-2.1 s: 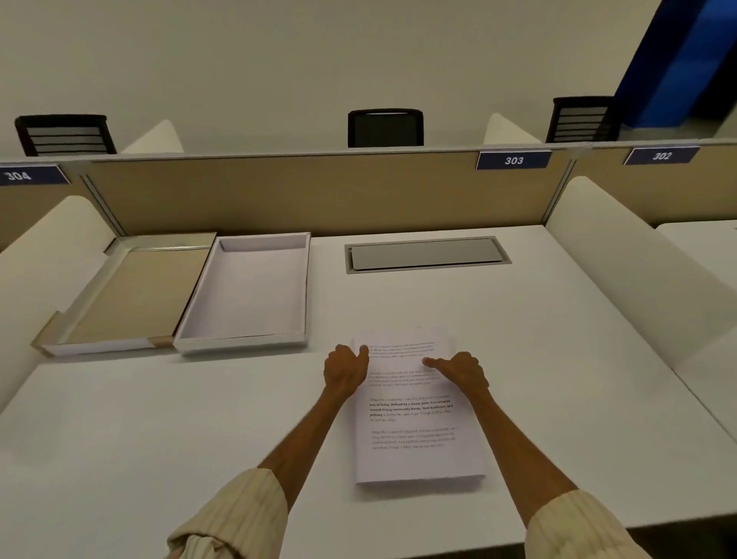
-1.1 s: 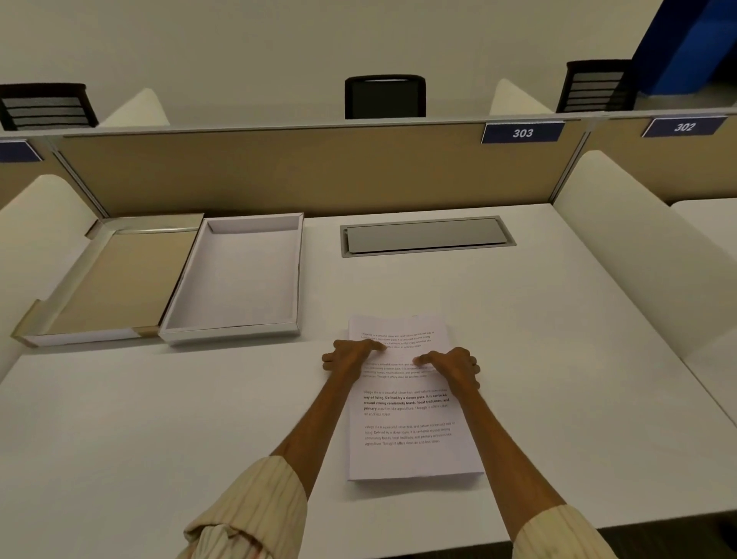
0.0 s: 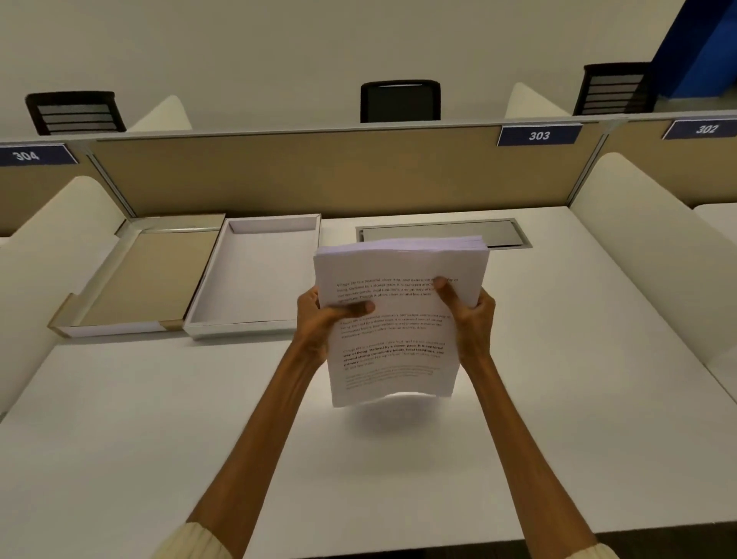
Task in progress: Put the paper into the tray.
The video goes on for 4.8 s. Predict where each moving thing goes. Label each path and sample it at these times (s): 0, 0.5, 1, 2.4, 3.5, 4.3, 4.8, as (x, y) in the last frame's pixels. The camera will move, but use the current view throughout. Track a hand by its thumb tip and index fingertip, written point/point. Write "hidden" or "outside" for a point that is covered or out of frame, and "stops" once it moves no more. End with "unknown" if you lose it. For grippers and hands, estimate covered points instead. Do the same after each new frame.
stack of printed paper: (396, 325) (372, 348) (371, 350) (354, 331) (254, 259) (257, 267) (255, 266)
left hand: (368, 309)/(359, 284) (336, 291)/(334, 293) (325, 289)/(317, 287) (336, 324)/(317, 318) (243, 254)/(230, 263) (242, 266)/(231, 272) (237, 271)/(228, 274)
right hand: (439, 282)/(439, 275) (448, 285)/(436, 291) (450, 285)/(435, 288) (374, 315)/(388, 316) (280, 249)/(293, 251) (287, 255)/(297, 262) (291, 263)/(297, 264)

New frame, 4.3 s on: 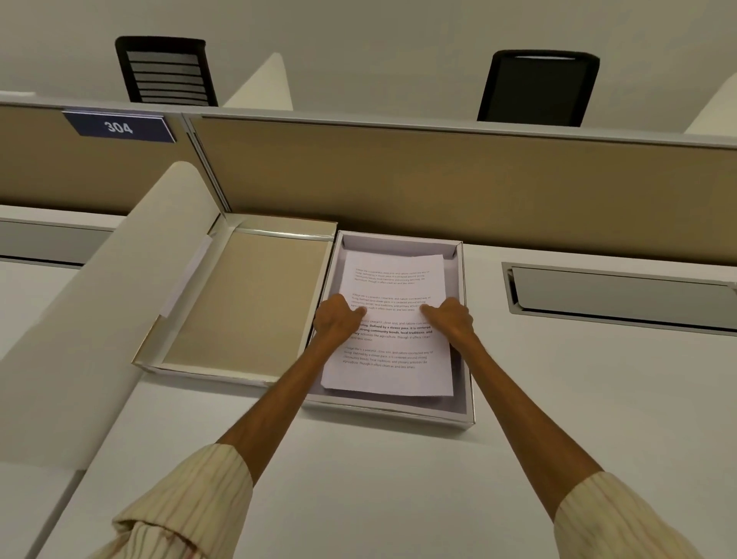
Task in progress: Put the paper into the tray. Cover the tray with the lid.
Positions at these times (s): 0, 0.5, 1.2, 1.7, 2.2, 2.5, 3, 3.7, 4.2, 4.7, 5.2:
stack of printed paper: (390, 322) (390, 322) (384, 336) (384, 336) (384, 336) (384, 336) (384, 336) (384, 336) (384, 336) hidden hidden
gold and white box lid: (246, 296) (246, 296) (246, 296) (244, 304) (251, 303) (252, 303) (245, 296) (294, 252) (361, 273) (376, 297) (394, 306)
left hand: (364, 309)/(346, 312) (357, 317)/(343, 316) (326, 317)/(315, 304) (242, 405)/(245, 383) (250, 392)/(254, 389) (249, 389)/(233, 377) (244, 375)/(209, 371) (296, 379)/(252, 357) (287, 355)/(296, 348) (329, 350)/(285, 334) (358, 365)/(310, 343)
right hand: (424, 304)/(432, 312) (427, 314)/(437, 319) (422, 305)/(430, 315) (280, 389)/(288, 355) (293, 391)/(294, 396) (289, 394)/(287, 397) (283, 399)/(285, 402) (279, 254)/(312, 242) (372, 293)/(402, 282) (435, 335)/(433, 347) (458, 360)/(474, 345)

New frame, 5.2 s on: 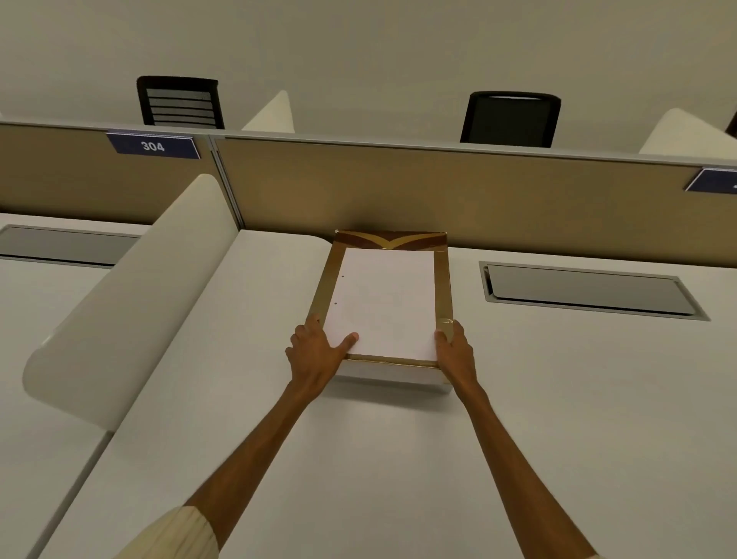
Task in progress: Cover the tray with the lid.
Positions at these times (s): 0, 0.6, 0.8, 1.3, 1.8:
gold and white box lid: (386, 296) (386, 303) (387, 305) (384, 310) (385, 311)
left hand: (356, 335)/(314, 321) (349, 338)/(310, 325) (341, 306)/(319, 294) (335, 264)/(328, 271) (346, 273)/(334, 261)
right hand: (439, 330)/(454, 321) (434, 344)/(449, 334) (439, 321)/(456, 308) (444, 269)/(436, 285) (433, 277)/(446, 265)

